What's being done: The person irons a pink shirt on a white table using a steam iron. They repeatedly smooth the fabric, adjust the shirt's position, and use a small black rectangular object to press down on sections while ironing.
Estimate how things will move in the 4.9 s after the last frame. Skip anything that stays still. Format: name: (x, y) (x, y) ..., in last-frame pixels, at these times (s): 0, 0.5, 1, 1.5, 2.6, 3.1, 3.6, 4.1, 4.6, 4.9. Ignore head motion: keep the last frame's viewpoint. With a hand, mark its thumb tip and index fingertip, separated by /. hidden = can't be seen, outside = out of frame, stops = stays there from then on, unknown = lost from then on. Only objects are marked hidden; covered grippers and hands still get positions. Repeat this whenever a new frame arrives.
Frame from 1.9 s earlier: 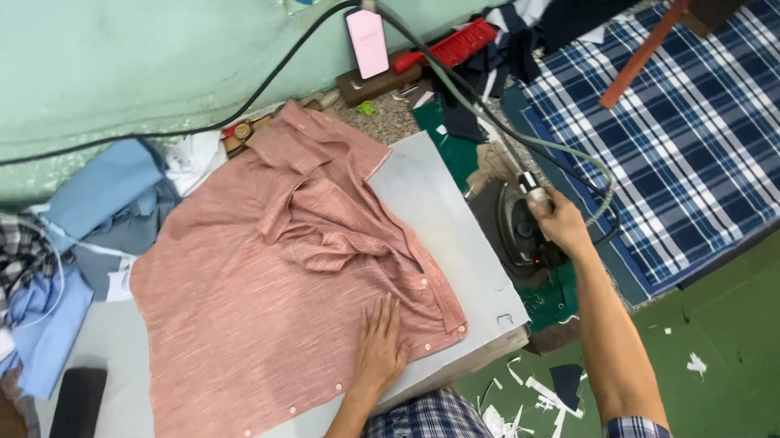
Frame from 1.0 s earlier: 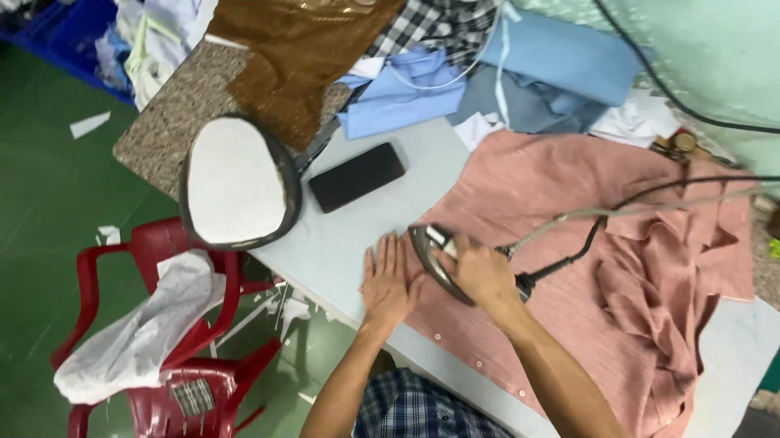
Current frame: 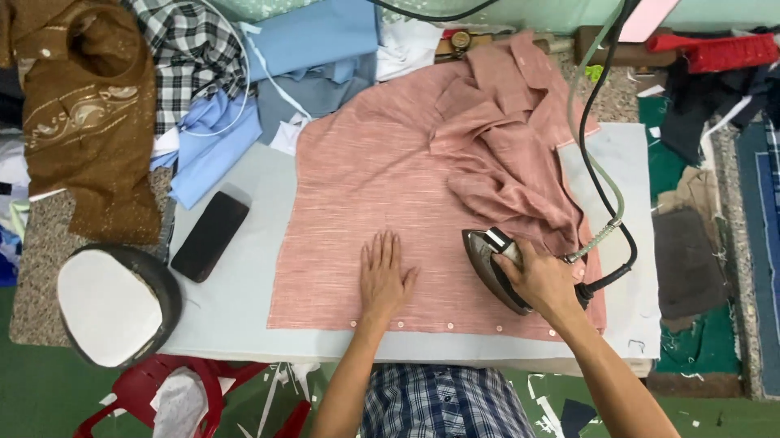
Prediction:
steam iron: (509, 270) (512, 268) (408, 294) (249, 325) (351, 317) (477, 319) (543, 332) (517, 319) (344, 230) (356, 231)
black rectangular block: (210, 236) (210, 236) (210, 236) (215, 232) (270, 296) (270, 296) (270, 296) (270, 296) (268, 293) (286, 279)
left hand: (418, 271)/(397, 237) (416, 267)/(396, 235) (300, 302)/(274, 282) (227, 258)/(191, 242) (497, 351)/(487, 345) (656, 357)/(614, 312) (657, 358)/(638, 320) (497, 387)/(473, 377) (296, 294)/(261, 277) (308, 287)/(286, 259)
right hand: (498, 260)/(517, 243) (548, 308)/(537, 261) (416, 297)/(419, 271) (271, 346)/(273, 320) (331, 318)/(344, 292) (436, 310)/(450, 285) (499, 316)/(512, 295) (476, 305)/(491, 285) (328, 227)/(347, 215) (340, 217)/(361, 215)

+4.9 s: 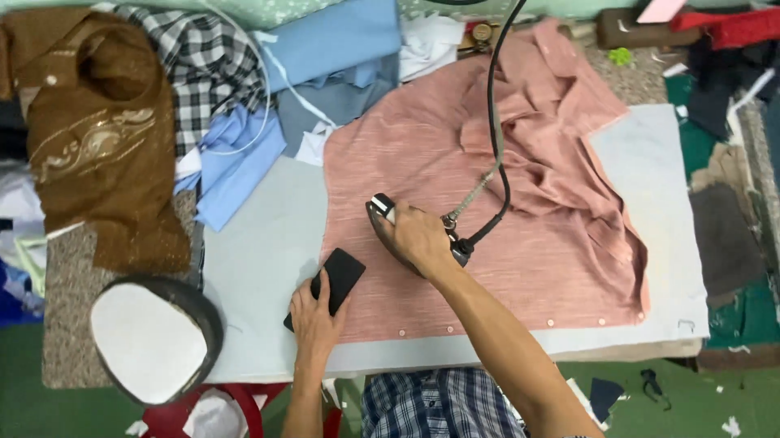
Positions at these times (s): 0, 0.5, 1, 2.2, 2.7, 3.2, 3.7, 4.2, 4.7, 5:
steam iron: (409, 236) (522, 251) (545, 283) (582, 381) (733, 312) (736, 242) stops
black rectangular block: (325, 290) (426, 235) (445, 243) (492, 249) (547, 268) (543, 264) (466, 273) (252, 320) stops
left hand: (350, 296)/(325, 269) (444, 254)/(434, 219) (463, 261)/(454, 224) (502, 276)/(509, 238) (560, 292)/(563, 254) (557, 288)/(556, 249) (480, 297)/(483, 266) (276, 339)/(247, 317) (189, 382)/(156, 381) (155, 362)/(162, 373)
right hand: (382, 222)/(402, 218) (515, 227)/(534, 233) (537, 263)/(556, 264) (595, 356)/(609, 375) (770, 283)/outside (737, 276)/outside (487, 290)/(498, 262) (278, 333)/(266, 311) (387, 330)/(378, 297) (527, 294)/(537, 276)

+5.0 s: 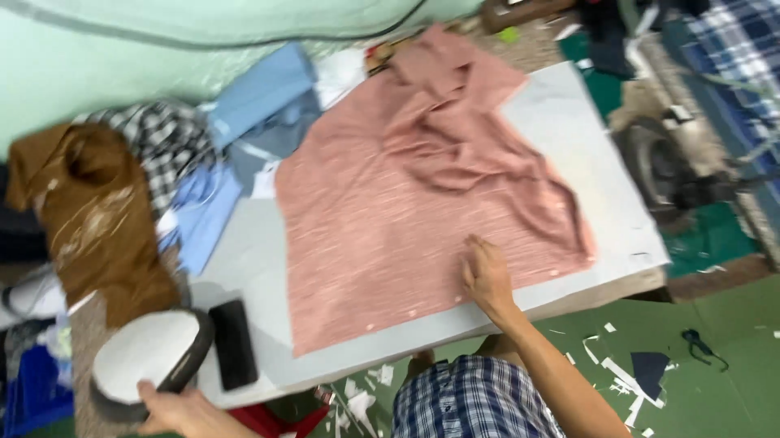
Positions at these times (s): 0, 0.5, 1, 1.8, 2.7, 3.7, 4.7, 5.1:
steam iron: (664, 164) (664, 164) (664, 164) (664, 164) (664, 164) (664, 164) (656, 177) (499, 239)
pink shirt: (427, 201) (409, 196) (434, 181) (418, 124) (415, 231) (418, 218) (406, 225) (406, 225)
white-topped pressing pad with dark rim: (152, 363) (515, 309) (510, 274) stops
left hand: (147, 386)/(160, 399) (459, 334)/(428, 320) (524, 334)/(526, 333) (266, 215)/(269, 211) (349, 369)/(345, 367) (494, 270)/(468, 237) (467, 283)/(432, 263) (472, 281)/(433, 265)
right hand: (469, 258)/(471, 239) (546, 196)/(552, 205) (587, 195)/(573, 210) (606, 61)/(586, 74) (580, 287)/(593, 306) (498, 260)/(493, 236) (651, 166)/(666, 146) (482, 242)/(492, 222)

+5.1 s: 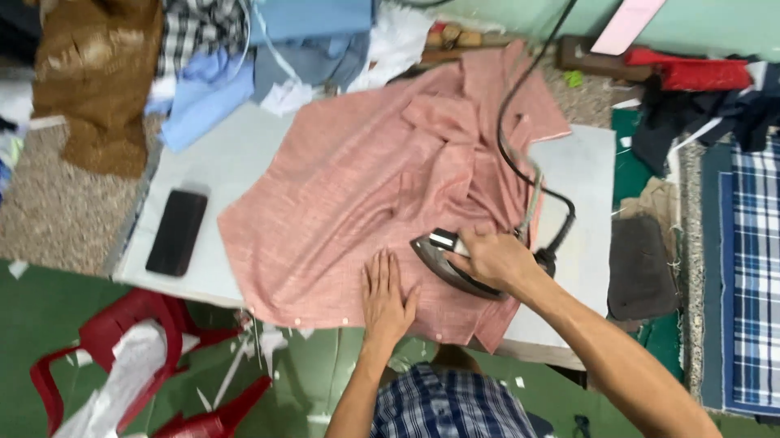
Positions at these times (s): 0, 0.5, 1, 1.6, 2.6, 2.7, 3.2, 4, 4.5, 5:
steam iron: (466, 262) (444, 277) (418, 264) (532, 332) (649, 275) stops
pink shirt: (390, 207) (390, 207) (390, 207) (390, 207) (390, 205) (394, 207) (401, 199) (430, 224) (429, 213) (424, 216)
left hand: (421, 287)/(395, 254) (373, 310)/(343, 281) (353, 325)/(321, 299) (479, 290)/(453, 250) (429, 302)/(408, 264) (391, 311)/(373, 276) (347, 310)/(346, 277) (330, 363)/(329, 322) (440, 309)/(437, 266) (451, 298)/(445, 256)
right hand: (449, 257)/(467, 244) (423, 273)/(441, 261) (384, 256)/(406, 239) (536, 312)/(554, 309) (510, 312)/(513, 335) (492, 319)/(499, 345) (543, 272)/(526, 280) (581, 329)/(576, 333) (494, 259)/(505, 236) (600, 291)/(627, 277)

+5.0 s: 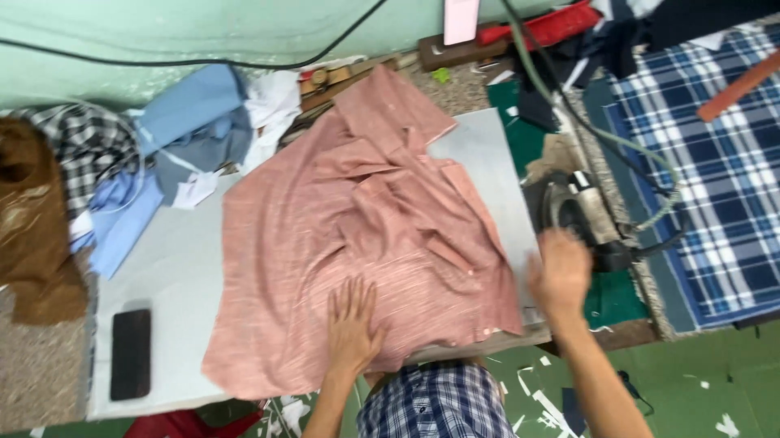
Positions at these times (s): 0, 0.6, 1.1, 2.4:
steam iron: (573, 221) (550, 248) (354, 298) (577, 224)
left hand: (390, 319)/(374, 281) (365, 338)/(338, 308) (357, 332)/(322, 307) (417, 299)/(378, 275)
right hand: (529, 259)/(544, 238) (535, 237)/(556, 225) (318, 290)/(346, 264) (574, 195)/(594, 203)

